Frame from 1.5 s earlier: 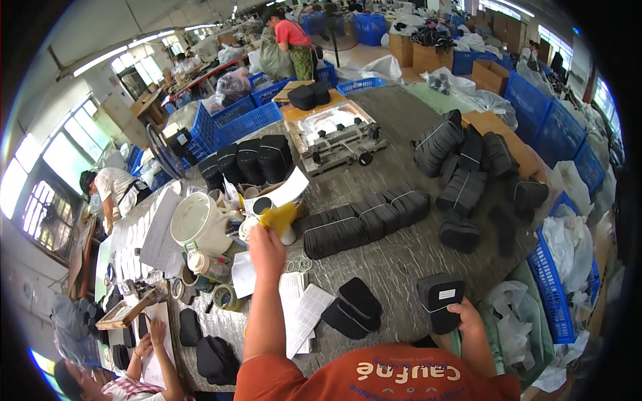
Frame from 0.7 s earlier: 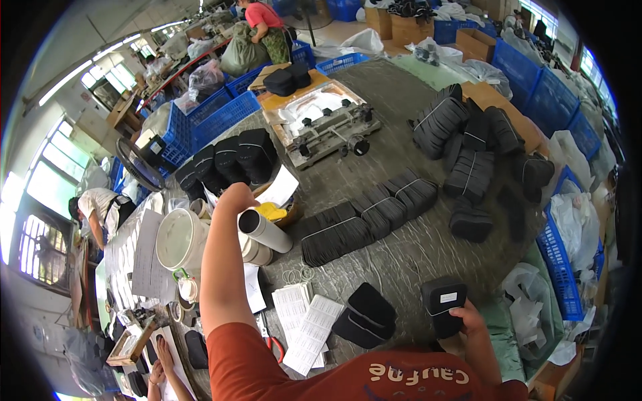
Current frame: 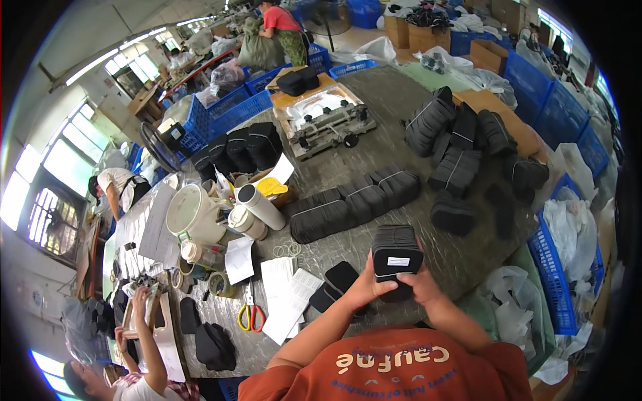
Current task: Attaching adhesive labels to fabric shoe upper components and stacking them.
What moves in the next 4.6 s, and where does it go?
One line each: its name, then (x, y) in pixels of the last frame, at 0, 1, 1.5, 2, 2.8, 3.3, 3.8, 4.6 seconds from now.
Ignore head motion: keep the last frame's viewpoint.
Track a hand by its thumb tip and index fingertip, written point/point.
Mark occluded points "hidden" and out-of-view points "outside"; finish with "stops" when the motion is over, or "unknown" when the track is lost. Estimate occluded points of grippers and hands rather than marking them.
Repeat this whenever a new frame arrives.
banded bundle of black fabric pieces: (396, 261) (425, 180) (409, 165) (406, 171) (403, 175) (411, 175) stops
yellow flat piece: (270, 186) (270, 186) (270, 186) (270, 186) (262, 198) (273, 194) (264, 202) (272, 201)
white paper slip: (279, 171) (279, 171) (279, 171) (279, 171) (279, 171) (273, 174) (264, 184) (263, 180)
left hand: (393, 285)/(376, 250) (400, 204)/(394, 180) (400, 207)/(401, 191) (399, 193)/(393, 182) (259, 197)/(252, 192) (258, 196)/(259, 197) (284, 214)/(280, 214) (284, 186)/(273, 181)
right hand: (400, 277)/(414, 238) (453, 183)/(436, 155) (412, 165)/(419, 156) (403, 182)/(417, 163) (408, 186)/(419, 166) (409, 186)/(420, 165) unknown

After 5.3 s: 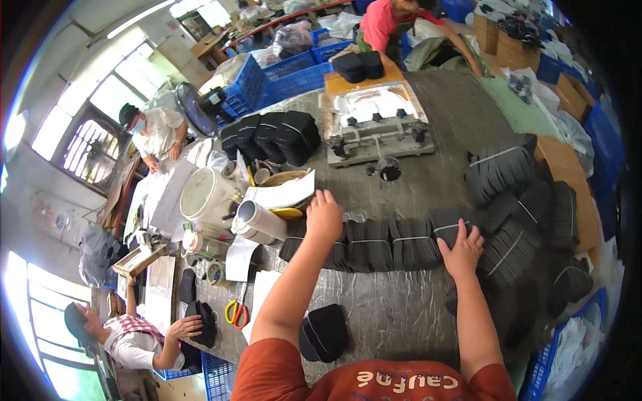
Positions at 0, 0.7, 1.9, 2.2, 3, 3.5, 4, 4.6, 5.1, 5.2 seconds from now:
banded bundle of black fabric pieces: (451, 229) (442, 220) (448, 237) (449, 238) (456, 242) stops
loose stack of black fabric pieces: (451, 300) (451, 300) (451, 300) (451, 300) (455, 286) (441, 312) (420, 326) (418, 329) (410, 325) (397, 332)
left hand: (336, 214)/(322, 196) (411, 275)/(420, 245) (308, 250)/(285, 242) (302, 248)/(279, 240) (443, 305)/(440, 267) (438, 327)/(437, 298) (412, 333)/(408, 305) (404, 331)/(406, 307) (390, 329)/(400, 313) (393, 332)/(401, 317)
right hand: (438, 241)/(460, 220) (439, 235)/(456, 211) (443, 247)/(456, 224) (446, 247)/(462, 222) (450, 311)/(474, 282) (443, 319)/(457, 296) (423, 341)/(439, 311) (422, 349)/(441, 328) (387, 347)/(385, 334) (392, 352)/(397, 325)

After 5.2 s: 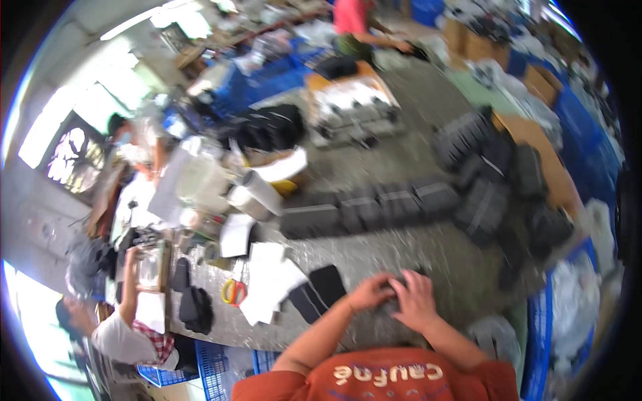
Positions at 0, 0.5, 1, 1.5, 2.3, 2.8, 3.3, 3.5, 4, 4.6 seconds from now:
loose stack of black fabric pieces: (396, 293) (408, 288) (397, 293) (380, 278) (338, 296) (380, 288) (374, 308) (364, 312) (343, 312) (340, 309)
fanned stack of black fabric pieces: (318, 293) (318, 293) (318, 293) (318, 293) (328, 299) (355, 294) (363, 305) hidden hidden hidden
white label sheet: (274, 291) (274, 291) (274, 291) (274, 291) (274, 291) (274, 291) (274, 291) (274, 291) (287, 285) (286, 290)
black fabric piece: hidden hidden hidden hidden (341, 292) (388, 286) (376, 306) (369, 309) (348, 309) (350, 308)
left hand: (393, 294)/(397, 280) (405, 288)/(398, 263) (405, 289)/(390, 261) (312, 307)/(306, 300) (330, 301)/(323, 296) (352, 299)/(344, 288) (364, 307)/(366, 303) (328, 298)/(322, 296) (283, 283)/(277, 279) (276, 277)/(274, 277)
right hand: (394, 313)/(396, 282) (409, 303)/(418, 271) (406, 301)/(413, 274) (390, 276)/(384, 263) (355, 289)/(351, 283) (392, 288)/(388, 276) (385, 309)/(384, 287) (378, 310)/(382, 281) (359, 328)/(366, 287) (368, 330)/(363, 292)

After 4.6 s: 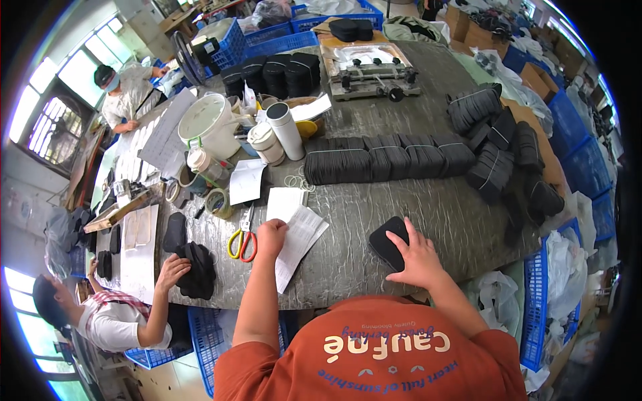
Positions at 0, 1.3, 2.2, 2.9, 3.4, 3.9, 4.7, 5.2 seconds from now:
white label sheet: (299, 241) (358, 284) (342, 264) (342, 264) (346, 279) (365, 263) (339, 279) (339, 279)
black fabric piece: (390, 242) (390, 242) (390, 242) (390, 242) (406, 239) (440, 218) stops
small white label: hidden (402, 236) (387, 243) (388, 240) (410, 225) (435, 210) stops
left hand: (284, 228)/(281, 228) (358, 267)/(353, 266) (374, 277)/(375, 270) (377, 274)/(374, 271) (374, 274)/(371, 275) (367, 249)/(364, 256) (379, 278)/(373, 274) (378, 277)/(376, 272)
right hand: (393, 277)/(388, 235) (404, 239)/(406, 236) (392, 240)/(393, 236) (396, 232)/(401, 226) (423, 219)/(426, 219) (382, 260)/(384, 252) (394, 237)/(394, 236) (392, 236)/(392, 235)

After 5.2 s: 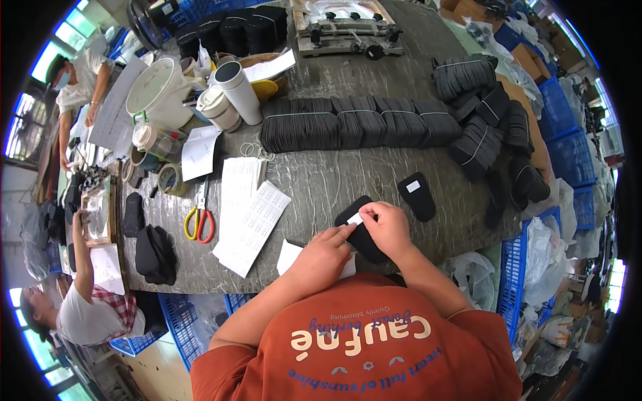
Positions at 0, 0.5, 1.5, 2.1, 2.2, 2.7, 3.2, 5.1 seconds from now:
white label sheet: (303, 261) (303, 259) (301, 261) (302, 260) (301, 260) (299, 255) (297, 250) (348, 270)
black fabric piece: (363, 230) (363, 230) (363, 230) (363, 230) (363, 230) (363, 230) (369, 227) (420, 179)
small white label: (355, 220) (356, 217) (363, 217) (357, 216) (357, 217) (358, 214) (362, 212) (406, 169)
right hand: (362, 213)/(363, 212) (365, 209)/(373, 199) (366, 218)/(372, 219) (362, 214)/(369, 214) (362, 213)/(369, 214) (363, 210)/(375, 205) (377, 200)/(385, 199) (361, 213)/(364, 213)

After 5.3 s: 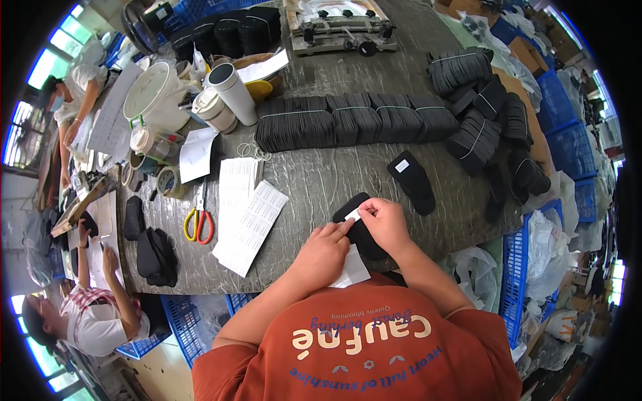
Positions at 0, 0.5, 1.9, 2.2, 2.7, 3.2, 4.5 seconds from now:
white label sheet: (348, 269) (348, 268) (325, 241) (347, 236) (337, 237) (311, 241) (301, 232)
black fabric piece: (359, 226) (362, 226) (414, 188) stops
small white label: (353, 216) (355, 214) (407, 176) stops
small white label: hidden hidden hidden (359, 207) (334, 232) (362, 215) (351, 217)
left hand: (343, 251)/(342, 247) (342, 250)/(341, 249) (333, 243)/(336, 237) (330, 242)/(339, 226) (333, 243)/(338, 225) (334, 260)/(338, 254) (335, 259)/(341, 248)
right hand: (359, 211)/(362, 206) (365, 206)/(372, 198) (342, 239)/(341, 230) (361, 217)/(362, 215) (337, 240)/(340, 221) (368, 211)/(370, 213) (356, 214)/(367, 205)

